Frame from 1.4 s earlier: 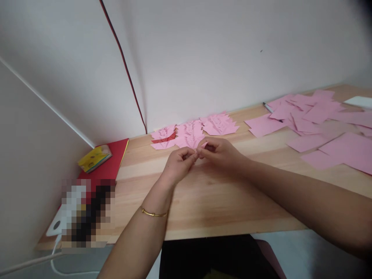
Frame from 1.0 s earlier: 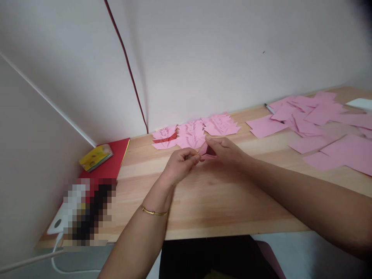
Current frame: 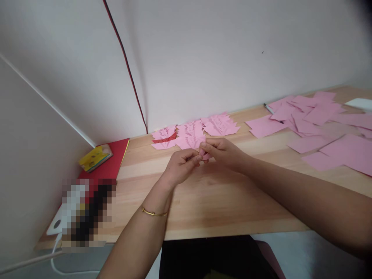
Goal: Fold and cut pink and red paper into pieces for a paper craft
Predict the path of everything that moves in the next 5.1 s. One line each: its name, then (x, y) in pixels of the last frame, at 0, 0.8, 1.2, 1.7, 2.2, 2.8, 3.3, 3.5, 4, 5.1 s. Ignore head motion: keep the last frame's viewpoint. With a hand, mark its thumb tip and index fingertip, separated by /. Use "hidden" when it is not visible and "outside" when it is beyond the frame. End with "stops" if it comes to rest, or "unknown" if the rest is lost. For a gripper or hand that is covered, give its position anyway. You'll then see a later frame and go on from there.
small folded pink paper piece: (203, 153) (201, 148) (203, 150) (203, 150) (197, 148) (196, 150) (195, 150) (197, 153) (198, 155) (195, 153)
left hand: (203, 156)/(204, 162) (202, 154)/(200, 159) (206, 161)/(203, 168) (206, 162)/(204, 168) (201, 155)/(199, 154) (199, 154)/(194, 155) (199, 156)/(196, 155) (200, 157)/(198, 158) (201, 159)/(198, 160) (198, 153)/(195, 158)
right hand: (201, 145)/(202, 156) (199, 151)/(201, 156) (198, 155)/(202, 168) (198, 155)/(205, 164) (199, 152)/(199, 154) (198, 156)/(208, 161) (198, 157)/(198, 155) (199, 154)/(200, 159) (202, 145)/(201, 159) (196, 161)/(203, 167)

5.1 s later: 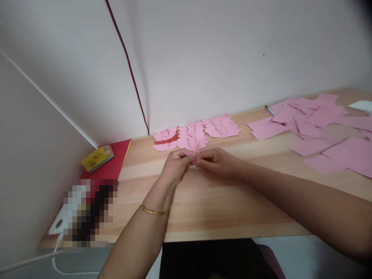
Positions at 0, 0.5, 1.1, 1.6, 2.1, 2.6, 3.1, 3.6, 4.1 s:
left hand: (199, 155)/(195, 160) (191, 145)/(192, 156) (199, 153)/(195, 158) (198, 152)/(195, 156) (189, 145)/(189, 152) (195, 151)/(190, 157) (196, 153)/(194, 157) (194, 154)/(193, 155) (197, 155)/(195, 154)
right hand: (197, 163)/(203, 169) (197, 165)/(203, 171) (196, 165)/(206, 170) (196, 162)/(205, 169) (198, 168)/(210, 170) (197, 156)/(203, 163) (199, 157)/(200, 159) (201, 159)/(206, 161) (204, 158)/(203, 157)

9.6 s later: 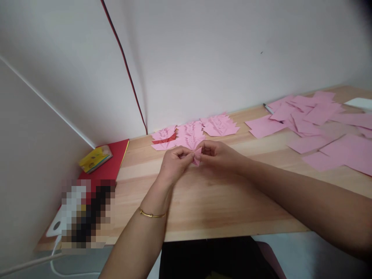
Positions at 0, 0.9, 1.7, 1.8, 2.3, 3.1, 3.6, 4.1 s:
small folded pink paper piece: (197, 156) (192, 155) (194, 156) (195, 158) (194, 156) (193, 147) (196, 151) (196, 151)
left hand: (196, 154)/(195, 157) (196, 153)/(192, 154) (195, 151)/(195, 156) (197, 152)/(196, 158) (195, 151)/(194, 156) (198, 154)/(189, 151) (202, 159)/(196, 153) (198, 154)/(196, 154)

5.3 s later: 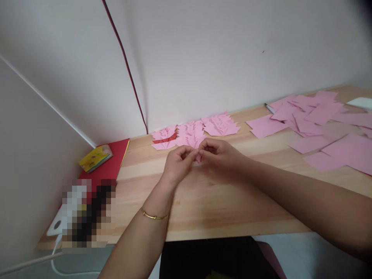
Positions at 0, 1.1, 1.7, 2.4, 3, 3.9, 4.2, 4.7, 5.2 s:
right hand: (199, 154)/(201, 158) (200, 160)/(198, 159) (204, 160)/(199, 157) (200, 156)/(200, 157) (198, 154)/(198, 152) (197, 154)/(200, 157) (197, 156)/(200, 156) stops

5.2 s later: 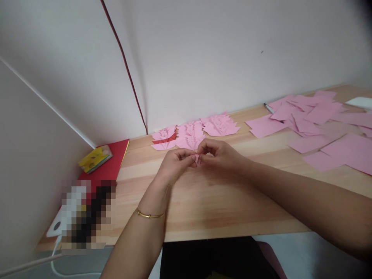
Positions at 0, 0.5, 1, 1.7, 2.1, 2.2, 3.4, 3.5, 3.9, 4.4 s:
small folded pink paper piece: (198, 160) (197, 159) (197, 159) (198, 160) (198, 159) (197, 161) (194, 152) stops
left hand: (199, 158)/(200, 158) (198, 156)/(197, 156) (195, 152)/(199, 157) (200, 156)/(200, 159) (199, 157)/(200, 158) (198, 157)/(199, 159) (192, 150)/(189, 151) (193, 151)/(189, 151) (194, 150)/(189, 150) (199, 152)/(195, 154)

